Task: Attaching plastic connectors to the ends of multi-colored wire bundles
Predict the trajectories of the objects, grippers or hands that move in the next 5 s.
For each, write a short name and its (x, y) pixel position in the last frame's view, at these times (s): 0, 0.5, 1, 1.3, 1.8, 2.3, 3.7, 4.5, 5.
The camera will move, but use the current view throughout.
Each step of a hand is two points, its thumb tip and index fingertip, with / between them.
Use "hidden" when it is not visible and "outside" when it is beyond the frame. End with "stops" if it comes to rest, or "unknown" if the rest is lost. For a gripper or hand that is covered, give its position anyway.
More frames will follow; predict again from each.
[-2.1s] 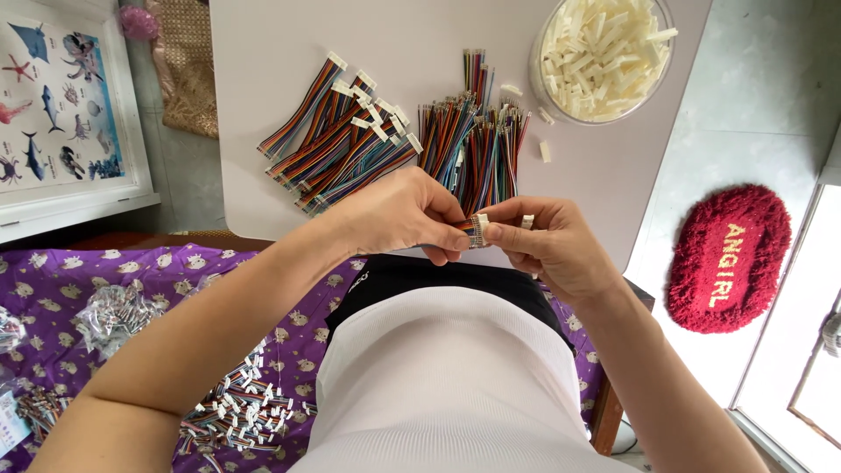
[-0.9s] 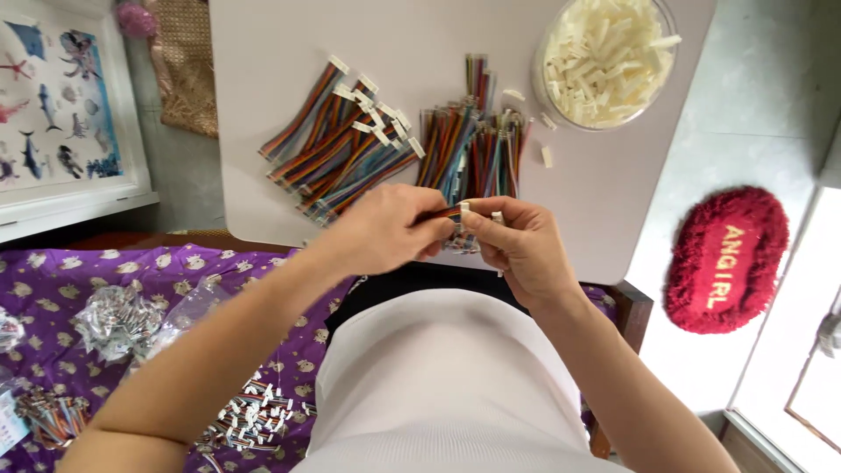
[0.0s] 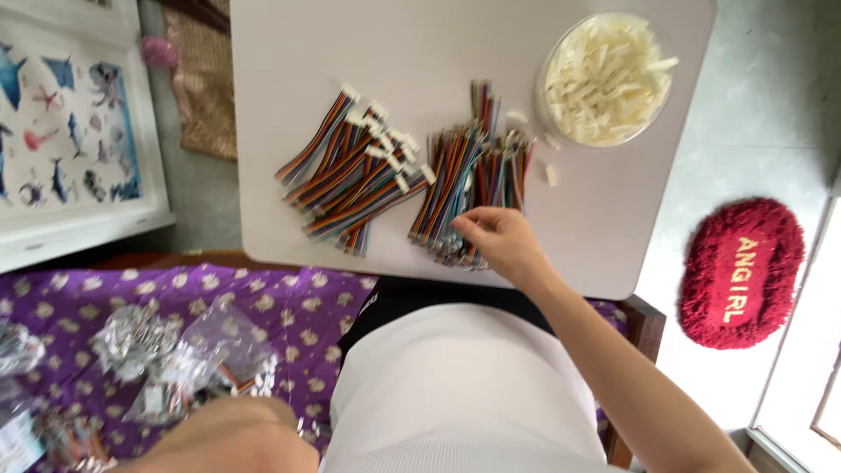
multi-colored ribbon wire: hidden hidden hidden hidden (471, 196) (462, 226) (456, 245) (436, 255) (432, 249)
handful of white plastic connectors: hidden hidden hidden hidden hidden hidden (530, 246) (523, 229) (526, 255)
left hand: (410, 199)/(413, 204) (383, 161)/(386, 162) (430, 201)/(430, 200) (439, 215)/(439, 213) (468, 224)/(466, 230) (471, 164)/(481, 168) (494, 216)/(498, 221) (476, 231)/(485, 236) (477, 239)/(485, 240)
right hand: (455, 221)/(456, 224) (458, 223)/(454, 231) (461, 228)/(459, 234) (478, 220)/(472, 220) (459, 246)/(454, 249) (471, 280)/(478, 289) (515, 184)/(486, 194) (515, 206)/(494, 187) (495, 225)/(484, 210)

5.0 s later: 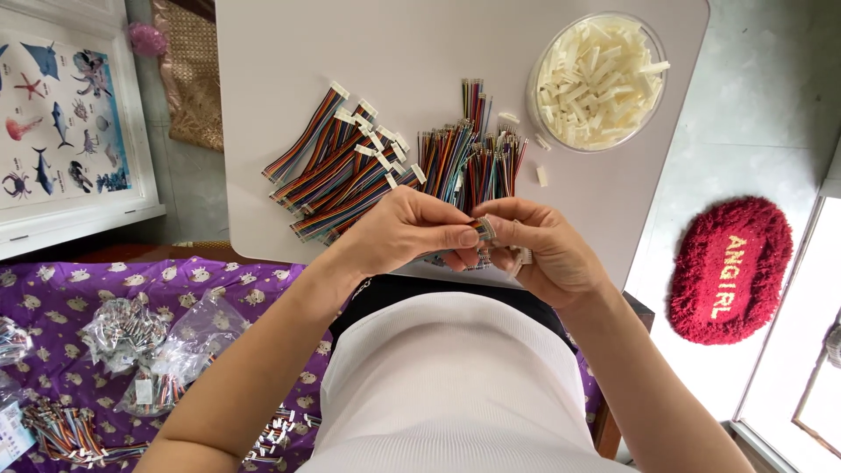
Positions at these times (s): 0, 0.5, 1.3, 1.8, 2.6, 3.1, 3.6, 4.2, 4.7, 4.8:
multi-colored ribbon wire: (427, 250) (430, 256) (412, 254) (406, 256) (401, 258) (406, 258) (415, 239) (419, 227) (403, 209) (405, 207)
white plastic connector: (481, 223) (473, 226) (486, 235) (485, 239) (478, 238) (469, 248) (481, 232) (473, 226) (482, 222) (482, 220)
handful of white plastic connectors: (522, 256) (522, 266) (534, 262) (532, 265) (521, 252) (514, 245) (525, 240) (517, 235) (523, 261) (523, 260)
left hand: (473, 240)/(481, 242) (476, 257)/(483, 256) (470, 252)/(468, 256) (469, 252)/(466, 256) (460, 252)/(463, 257) (457, 260)/(459, 265) (462, 243)/(461, 262) (455, 233)/(450, 246) (458, 226)/(445, 228) (459, 228)/(447, 231)
right hand: (491, 225)/(481, 210) (484, 234)/(472, 221) (495, 238)/(482, 220) (494, 242)/(481, 220) (487, 244)/(479, 222) (475, 249)/(469, 238) (483, 238)/(484, 223) (474, 230)/(474, 218) (488, 224)/(482, 217) (489, 221)/(482, 214)

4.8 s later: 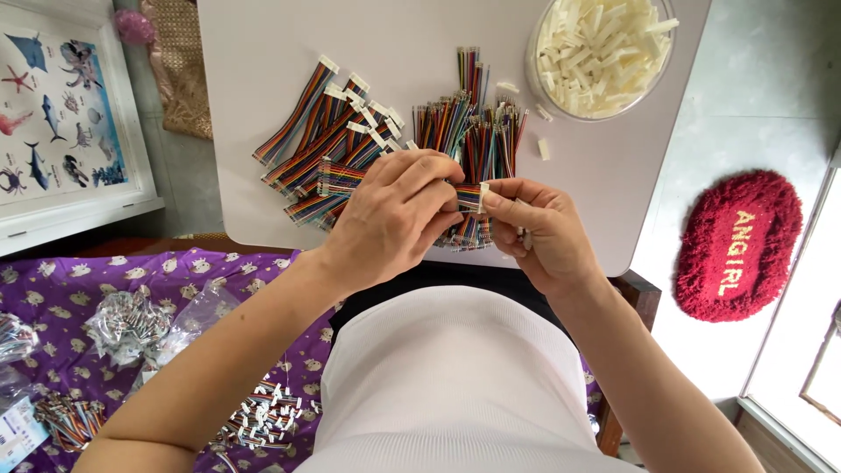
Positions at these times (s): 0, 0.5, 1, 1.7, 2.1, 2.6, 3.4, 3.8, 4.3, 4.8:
multi-colored ribbon wire: (401, 187) (402, 185) (410, 206) (329, 169) stops
white plastic connector: (482, 198) (482, 200) (477, 206) (378, 143) stops
multi-colored ribbon wire: hidden hidden hidden hidden hidden hidden (463, 148) (467, 146) (451, 217) (455, 227)
handful of white plastic connectors: (526, 239) (524, 242) (520, 215) (528, 218) hidden hidden hidden hidden hidden hidden
left hand: (459, 207)/(446, 210) (454, 204)/(442, 205) (455, 217)/(450, 221) (364, 159)/(358, 138) (438, 211)/(427, 213) (439, 195)/(429, 196) (480, 216)/(491, 210) (485, 199)/(496, 190) (489, 176)/(497, 182) (496, 200)/(503, 203)
right hand: (489, 200)/(483, 193) (488, 202)/(483, 196) (476, 206)/(478, 194) (507, 176)/(494, 179) (460, 217)/(459, 212) (459, 216)/(458, 213) (478, 227)/(473, 224) (481, 232)/(479, 236) (518, 189)/(503, 191) (517, 166)/(505, 179)

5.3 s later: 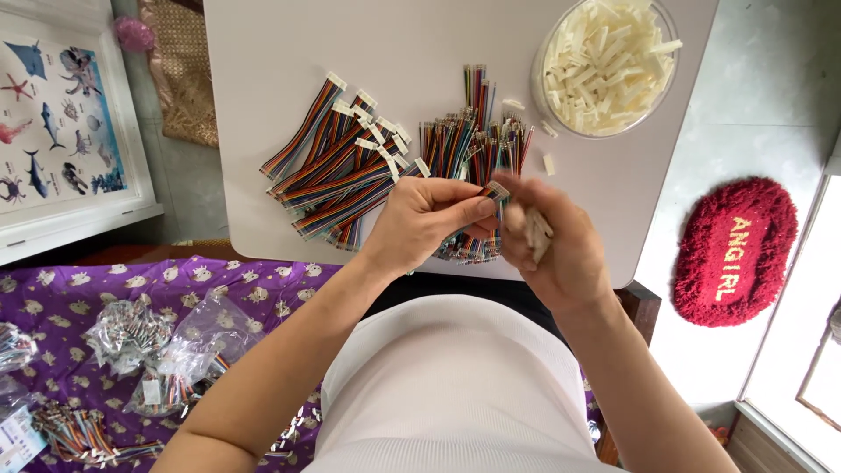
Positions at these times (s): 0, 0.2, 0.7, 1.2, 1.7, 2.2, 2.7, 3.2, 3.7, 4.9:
multi-colored ribbon wire: (451, 233) (441, 229) (444, 256) (431, 249) (425, 260) (426, 263) (429, 265) (428, 266) (423, 263) (421, 232)
white plastic connector: hidden hidden (499, 207) (490, 225) (500, 244) (502, 247) (505, 252) (499, 252) (488, 251) (474, 229)
handful of white plastic connectors: (536, 231) (526, 221) (528, 247) (539, 257) (551, 268) (551, 271) (543, 263) (534, 257) (526, 250) (514, 234)
left hand: (490, 204)/(499, 205) (477, 208)/(486, 206) (483, 253)/(493, 247) (484, 245)/(492, 242) (482, 258)/(483, 255) (480, 258)/(482, 256) (485, 261)/(486, 261) (479, 261)/(486, 261) (474, 260)/(480, 258) (458, 233)/(459, 242)
right hand: (532, 186)/(495, 177) (532, 210)/(501, 180) (505, 220)/(489, 196) (497, 234)/(489, 214) (511, 251)/(496, 227) (512, 252)/(497, 226) (511, 253)/(495, 226) (507, 254)/(495, 231) (485, 254)/(485, 235) (474, 230)/(474, 216)

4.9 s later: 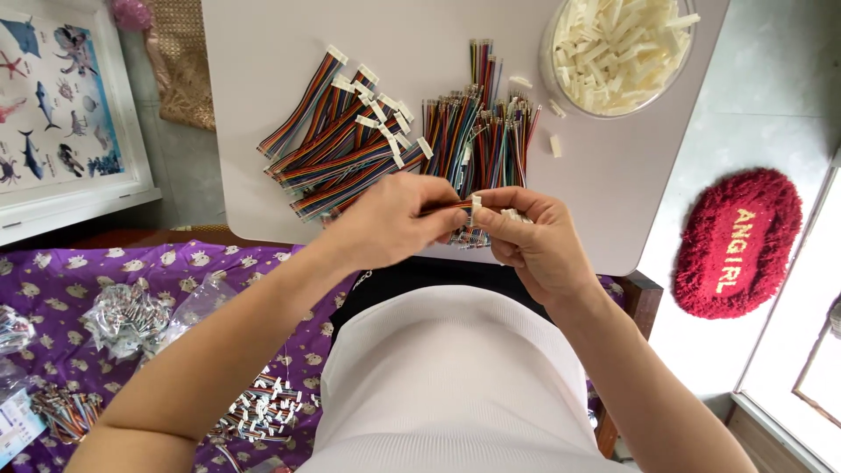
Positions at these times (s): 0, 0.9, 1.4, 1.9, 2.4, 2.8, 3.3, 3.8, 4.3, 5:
multi-colored ribbon wire: (420, 210) (416, 211) (315, 135) (328, 135) stops
white plastic connector: (476, 208) (484, 215) (373, 114) (386, 96) stops
multi-colored ribbon wire: hidden hidden hidden (462, 162) (464, 159) (463, 209) (457, 238) (458, 237) (438, 234) (441, 234)
handful of white plastic connectors: (516, 218) (527, 235) (539, 229) hidden hidden hidden (531, 231) (532, 225) (533, 210) (527, 215)
left hand: (458, 215)/(459, 225) (463, 208)/(452, 218) (359, 128)/(359, 130) (462, 195)/(455, 210) (485, 192)/(487, 189) (493, 160)/(503, 159) (507, 214)/(510, 210) (500, 209)/(505, 207) (484, 202)/(491, 207) (493, 215)/(503, 211)
right hand: (475, 213)/(475, 199) (488, 219)/(479, 202) (514, 183)/(500, 184) (460, 225)/(453, 224) (472, 246)/(467, 250) (505, 219)/(488, 208) (515, 173)/(489, 175) (519, 167)/(487, 180) (549, 173)/(500, 158) (501, 192)/(491, 184)

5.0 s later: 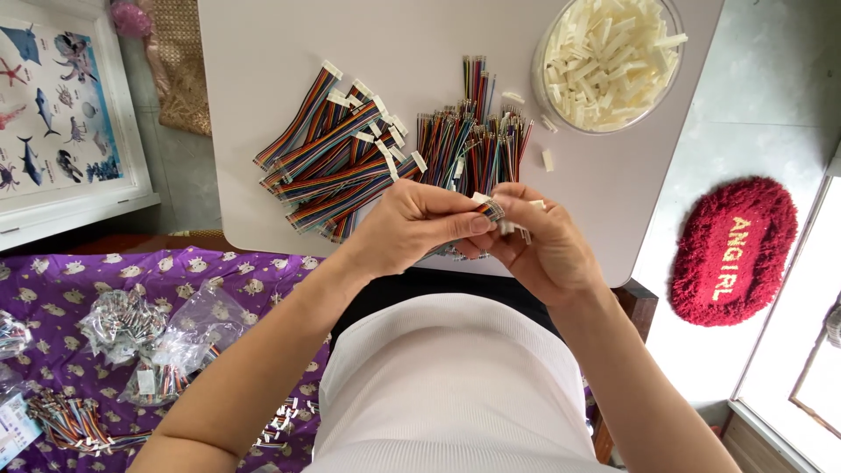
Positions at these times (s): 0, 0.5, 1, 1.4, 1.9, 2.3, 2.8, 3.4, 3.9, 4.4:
multi-colored ribbon wire: (434, 243) (406, 248) (401, 244) (399, 245) (404, 251) (404, 254) (407, 259) (408, 266) (412, 266) (422, 256)
white plastic connector: (482, 200) (489, 223) (486, 228) (481, 235) (479, 237) (479, 247) (471, 254) (487, 247) stops
handful of white plastic connectors: (520, 223) (529, 223) (539, 221) (534, 223) (530, 230) (529, 240) (516, 252) (533, 240) stops
left hand: (485, 225)/(495, 220) (473, 247)/(471, 249) (469, 245)/(469, 246) (463, 246)/(463, 247) (464, 249)/(467, 252) (462, 259)/(469, 258) (460, 263)/(466, 261) (467, 251)/(472, 250) (471, 245)/(478, 250) (472, 243)/(480, 246)
right hand: (494, 201)/(484, 192) (501, 228)/(487, 211) (493, 233)/(486, 212) (486, 239)/(482, 220) (477, 237)/(480, 221) (480, 246)/(481, 235) (469, 256)/(469, 243) (494, 244)/(486, 229) stops

